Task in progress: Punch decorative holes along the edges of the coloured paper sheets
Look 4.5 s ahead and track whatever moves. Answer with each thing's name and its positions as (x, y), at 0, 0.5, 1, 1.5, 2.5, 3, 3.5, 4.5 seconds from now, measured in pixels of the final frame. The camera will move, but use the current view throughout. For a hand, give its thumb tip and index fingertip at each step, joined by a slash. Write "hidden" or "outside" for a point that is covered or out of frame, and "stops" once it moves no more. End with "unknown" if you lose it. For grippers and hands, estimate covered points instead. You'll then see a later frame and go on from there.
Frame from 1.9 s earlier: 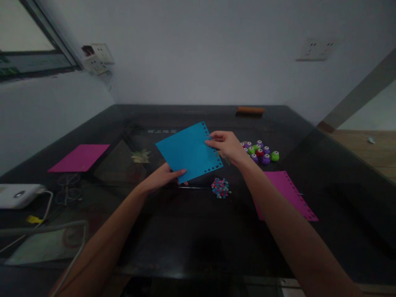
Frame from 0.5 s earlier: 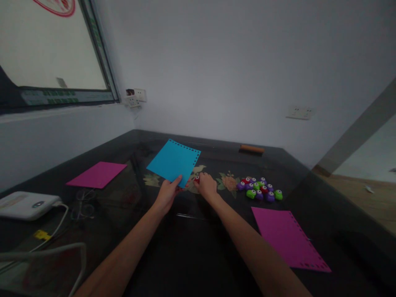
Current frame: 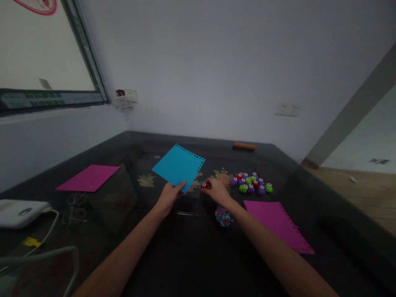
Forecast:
blue paper sheet: (179, 167) (199, 178) (204, 183) (204, 186) (211, 190) (211, 194) stops
red craft punch: (205, 186) (231, 201) (233, 202) (231, 205) (231, 208) (231, 209) (232, 209) (235, 208)
left hand: (188, 181)/(188, 180) (207, 197)/(208, 197) (212, 203)/(212, 210) (212, 208)/(210, 213) (214, 212)/(213, 218) (214, 214)/(212, 227) stops
right hand: (202, 189)/(204, 185) (226, 207)/(226, 196) (232, 205)/(229, 199) (231, 207)/(227, 204) (229, 212)/(227, 205) (229, 212)/(226, 204) (230, 211)/(227, 204) (232, 210)/(229, 205)

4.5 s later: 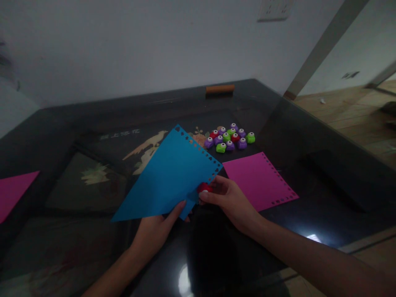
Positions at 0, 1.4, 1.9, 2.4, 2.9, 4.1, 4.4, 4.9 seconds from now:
blue paper sheet: (172, 177) (171, 177) (172, 178) (173, 179) (165, 176) (136, 165) (138, 164) (140, 164)
red craft punch: (205, 191) (204, 190) (203, 189) (203, 190) (198, 190) (206, 181) (210, 178) (204, 186)
left hand: (183, 202)/(184, 214) (184, 204)/(183, 216) (182, 205)/(180, 209) (182, 206)/(184, 212) (182, 200)/(184, 210) (167, 188)/(174, 196) stops
right hand: (200, 196)/(199, 184) (198, 196)/(200, 187) (198, 195)/(199, 187) (197, 194)/(198, 184) (195, 197)/(196, 186) (211, 170)/(196, 178) (216, 163)/(197, 178) (204, 179)/(195, 184)

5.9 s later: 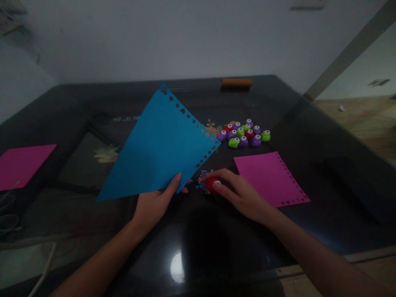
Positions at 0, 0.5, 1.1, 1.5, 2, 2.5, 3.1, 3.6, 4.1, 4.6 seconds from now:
blue paper sheet: (160, 145) (162, 148) (172, 145) (170, 145) (175, 147) (177, 148) (179, 152) stops
red craft punch: (213, 185) (207, 197) (219, 185) (241, 189) hidden hidden (291, 117) (276, 118) (280, 125) (280, 125)
left hand: (181, 176)/(184, 187) (182, 177)/(185, 189) (179, 174)/(176, 191) (178, 170)/(176, 181) (182, 173)/(179, 183) (183, 174)/(180, 182) (185, 175)/(181, 186) stops
right hand: (212, 184)/(204, 181) (202, 208)/(197, 188) (210, 193)/(205, 176) (213, 190)/(211, 168) (220, 182)/(219, 161) (268, 149)/(264, 133) (263, 125)/(262, 120) (258, 127)/(255, 122) (258, 124)/(254, 120) (245, 124)/(243, 121)

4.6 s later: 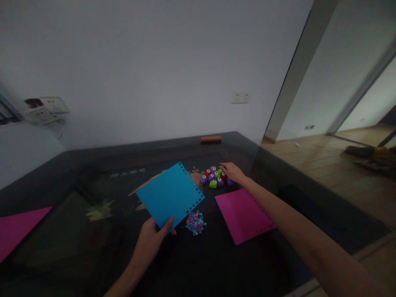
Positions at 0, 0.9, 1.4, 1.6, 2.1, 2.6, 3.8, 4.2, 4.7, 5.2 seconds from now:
blue paper sheet: (171, 195) (191, 208) (201, 211) (201, 212) (205, 211) (229, 199) (245, 211) stops
left hand: (174, 217)/(171, 232) (187, 231)/(183, 244) (185, 221)/(189, 226) (187, 223)/(190, 226) (179, 218)/(175, 204) (198, 234)/(206, 227) (230, 249)/(236, 231) (230, 248)/(237, 232) (240, 270)/(247, 249) (241, 271)/(247, 247)
right hand: (220, 168)/(219, 166) (218, 199)/(212, 197) (217, 208)/(213, 204) (218, 208)/(214, 203) (219, 204)/(217, 201) (242, 195)/(241, 189) (256, 204)/(254, 194) (260, 201)/(259, 194) (258, 201)/(254, 197) (244, 192)/(241, 189)

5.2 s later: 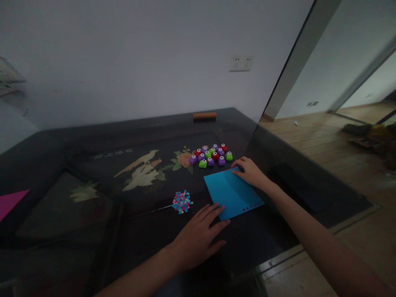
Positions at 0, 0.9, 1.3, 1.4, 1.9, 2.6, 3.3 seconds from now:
right hand: (234, 171)/(232, 168) (234, 170)/(231, 169) (233, 169)/(231, 169) (234, 169)/(231, 169) (243, 170)/(241, 167) (260, 184)/(255, 179) (262, 199)/(258, 192)

